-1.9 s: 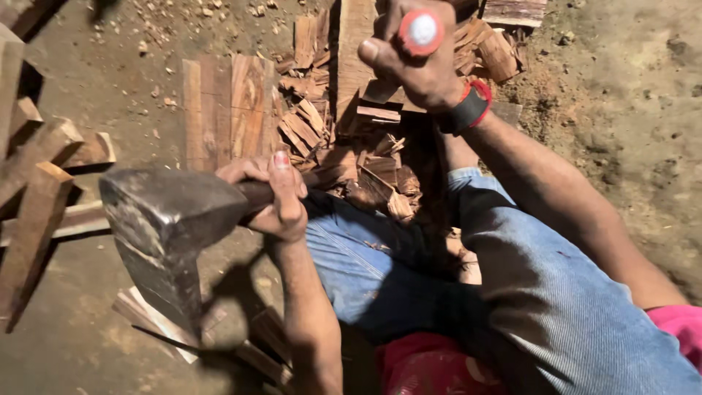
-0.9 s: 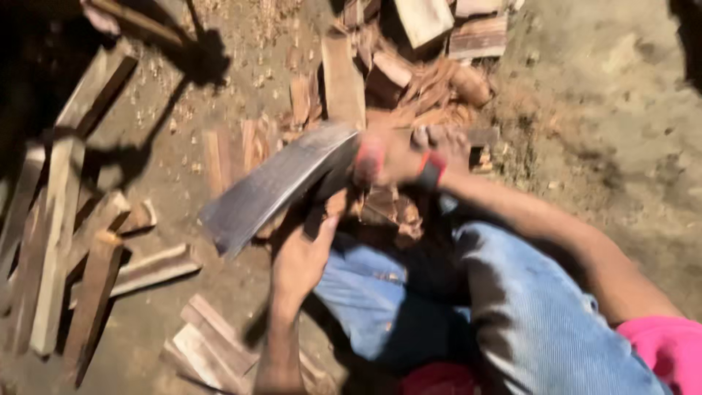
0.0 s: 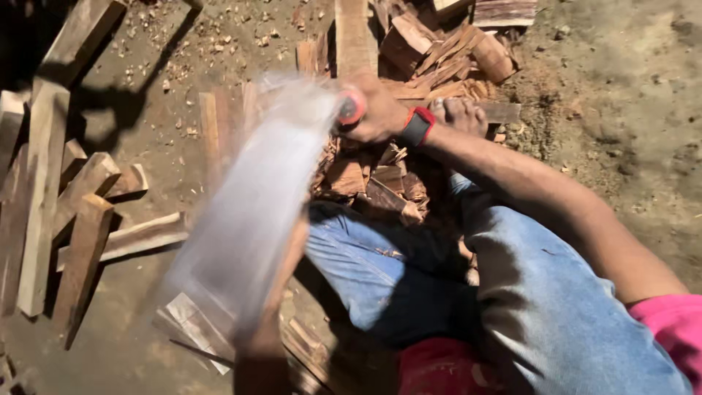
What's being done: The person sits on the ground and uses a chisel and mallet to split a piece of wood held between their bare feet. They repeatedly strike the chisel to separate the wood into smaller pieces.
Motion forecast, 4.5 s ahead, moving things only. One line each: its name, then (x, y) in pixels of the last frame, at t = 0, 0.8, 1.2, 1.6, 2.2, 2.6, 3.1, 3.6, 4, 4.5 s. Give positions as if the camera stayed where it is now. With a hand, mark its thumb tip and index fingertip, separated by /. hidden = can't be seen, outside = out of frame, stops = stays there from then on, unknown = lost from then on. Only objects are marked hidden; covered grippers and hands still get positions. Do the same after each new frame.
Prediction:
metal adze hammer with wooden handle: (252, 203) (130, 325) (195, 251) (212, 287) (205, 274) (212, 272) (175, 349) (227, 159) (165, 230) (60, 348)
chisel with red-orange handle: (350, 108) (318, 139) (502, 7) (455, 57) (372, 49) (372, 62) (336, 97) (333, 99) (370, 107) (340, 103)
left hand: (269, 195)/(258, 195) (254, 237)/(224, 251) (274, 186)/(254, 195) (280, 206)/(262, 219) (276, 197)/(261, 210) (281, 197)/(262, 208) (217, 290)/(189, 285) (300, 185)/(288, 189) (181, 346)/(186, 325) (231, 264)/(223, 260)
right hand: (336, 133)/(327, 101) (322, 148)/(334, 138) (415, 70)/(427, 62) (405, 109)/(412, 109) (331, 86)/(343, 38) (331, 77)/(357, 66) (323, 112)/(334, 99) (325, 125)/(329, 114) (344, 127)/(360, 115) (330, 114)/(332, 100)

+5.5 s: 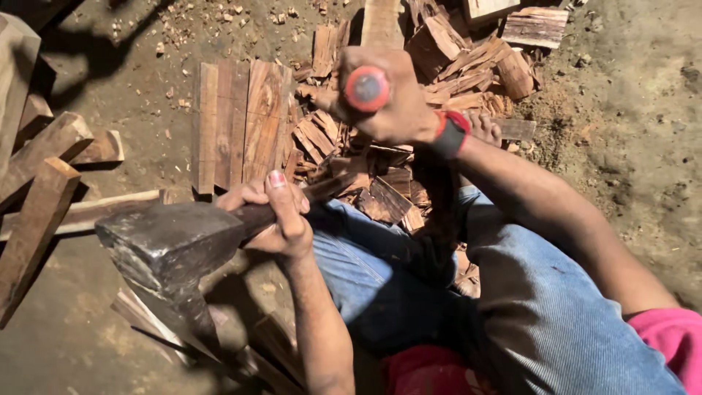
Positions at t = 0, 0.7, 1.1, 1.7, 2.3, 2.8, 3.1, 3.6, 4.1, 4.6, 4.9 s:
metal adze hammer with wooden handle: (186, 244) (185, 277) (64, 35) (100, 111) (129, 174) (188, 229) (181, 286) (171, 293) (172, 291) (90, 70) (276, 192)
chisel with red-orange handle: (366, 90) (377, 72) (365, 115) (358, 119) (295, 115) (369, 120) (404, 144) (383, 69) (374, 79) (374, 116) (378, 115)
left hand: (272, 186)/(256, 200) (270, 202)/(249, 215) outside/(128, 377) (177, 367)/(184, 321) (295, 196)/(277, 208) (278, 167)/(262, 183) (274, 199)/(253, 216) (263, 198)/(244, 215) (275, 205)/(247, 214) (178, 331)/(125, 330) (345, 212)/(328, 200)
right hand: (344, 86)/(376, 82) (347, 92)/(370, 78) (356, 133)/(365, 113) (357, 142)/(363, 118) (311, 134)/(310, 118) (367, 112)/(381, 101) (397, 133)/(409, 126) (345, 88)/(382, 82) (342, 98)/(384, 85) (360, 135)/(370, 112) (373, 128)/(368, 94)

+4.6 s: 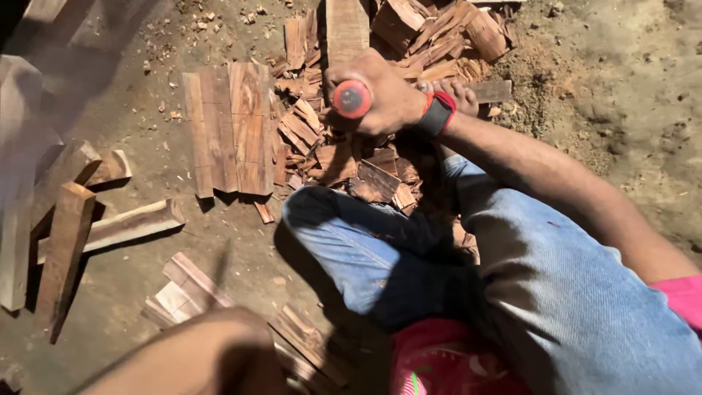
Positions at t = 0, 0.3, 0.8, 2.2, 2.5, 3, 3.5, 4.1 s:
metal adze hammer with wooden handle: (49, 88) (256, 184) (304, 149) (237, 252) (215, 255) (206, 255) (167, 243) (131, 217)
chisel with red-orange handle: (351, 100) (358, 98) (369, 101) (391, 36) (399, 32) (372, 51) (351, 87) (347, 103)
left hand: (166, 315)/(119, 318) (327, 195)/(308, 186) (345, 179)/(335, 173) (306, 171)/(285, 185) (293, 173)/(275, 188) (285, 178)/(266, 192) (171, 310)/(153, 287) (147, 331)/(158, 293)
right hand: (340, 120)/(346, 96) (355, 112)/(344, 79) (360, 116)/(339, 86) (346, 46)/(376, 49) (352, 40)/(376, 45) (331, 67)/(358, 61) (332, 105)/(343, 90) (349, 128)/(333, 95)

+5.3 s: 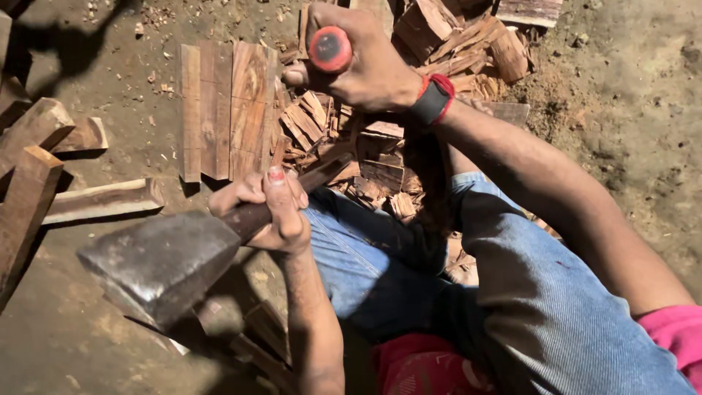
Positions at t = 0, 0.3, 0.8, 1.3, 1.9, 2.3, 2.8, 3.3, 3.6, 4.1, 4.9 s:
metal adze hammer with wooden handle: (175, 261) (195, 271) (188, 268) (155, 182) (274, 155) (137, 201) (189, 233) (175, 249) (109, 316) (286, 145) (187, 238)
chisel with red-orange handle: (330, 52) (329, 52) (346, 101) (358, 105) (357, 110) (346, 28) (343, 53) (348, 68) (357, 102) (373, 108) (392, 36)
left hand: (275, 177)/(251, 191) (281, 189)/(259, 201) (150, 329)/(118, 320) (267, 214)/(256, 206) (326, 187)/(315, 176) (303, 152)/(286, 177) (287, 163)/(261, 175) (277, 176)/(248, 187) (249, 230)/(219, 221) (338, 192)/(324, 181) (284, 167)/(259, 177)
right hand: (290, 79)/(323, 58) (291, 82)/(328, 56) (343, 125)/(348, 96) (357, 133)/(344, 89) (359, 126)/(351, 110) (325, 43)/(318, 34) (299, 78)/(336, 59) (318, 96)/(353, 80) (348, 126)/(352, 100) (366, 121)/(362, 108) (343, 49)/(369, 40)

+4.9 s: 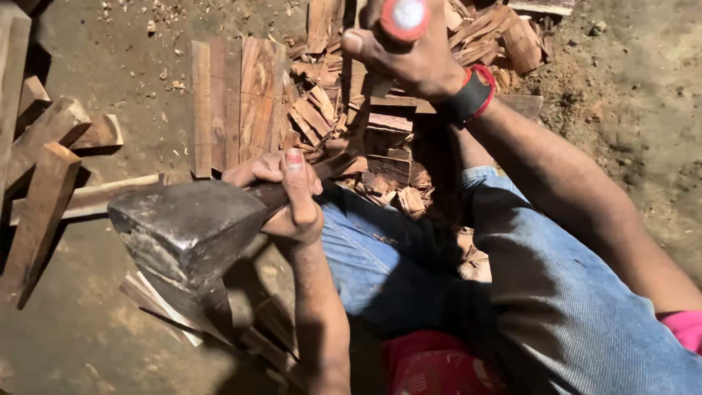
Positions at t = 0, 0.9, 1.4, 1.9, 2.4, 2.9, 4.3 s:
metal adze hammer with wooden handle: (197, 230) (196, 269) (191, 271) (191, 221) (136, 282) (60, 294) (262, 255)
chisel with red-orange handle: (400, 27) (414, 32) (399, 45) (367, 94) (362, 104) (373, 99) (368, 34)
left hand: (292, 161)/(267, 171) (282, 181)/(260, 194) (282, 190)/(255, 200) (93, 315)/(45, 309) outside (246, 245)/(236, 213) (323, 179)/(302, 189)
right hand: (351, 42)/(377, 32) (367, 44)/(385, 38) (353, 66)/(378, 63) (349, 107)/(374, 89) (362, 128)/(366, 102) (374, 127)/(369, 99) (329, 63)/(367, 45)

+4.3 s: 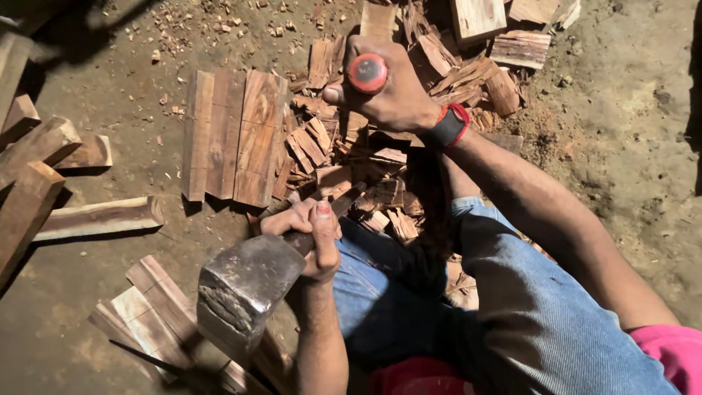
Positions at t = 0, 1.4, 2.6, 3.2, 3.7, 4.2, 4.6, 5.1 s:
metal adze hammer with wooden handle: (258, 280) (200, 317) (201, 217) (213, 262) (220, 249) (252, 230) (115, 285) (298, 191)
chisel with red-orange handle: (367, 75) (363, 134) (355, 91) (365, 86) (364, 120) (372, 135) (385, 142) (398, 129)
left hand: (321, 205)/(301, 214) (170, 310)/(167, 290) (295, 171)/(276, 183) (296, 200)/(276, 211) (307, 200)/(281, 205) (120, 324)/(103, 280) (262, 255)/(266, 225) (355, 210)/(347, 197)
right hand: (330, 98)/(365, 84) (363, 158)/(346, 119) (332, 115)/(360, 99) (328, 111)/(363, 95) (350, 138)/(364, 118) (370, 158)/(369, 130) (379, 164)/(372, 133) (385, 139)/(372, 109)

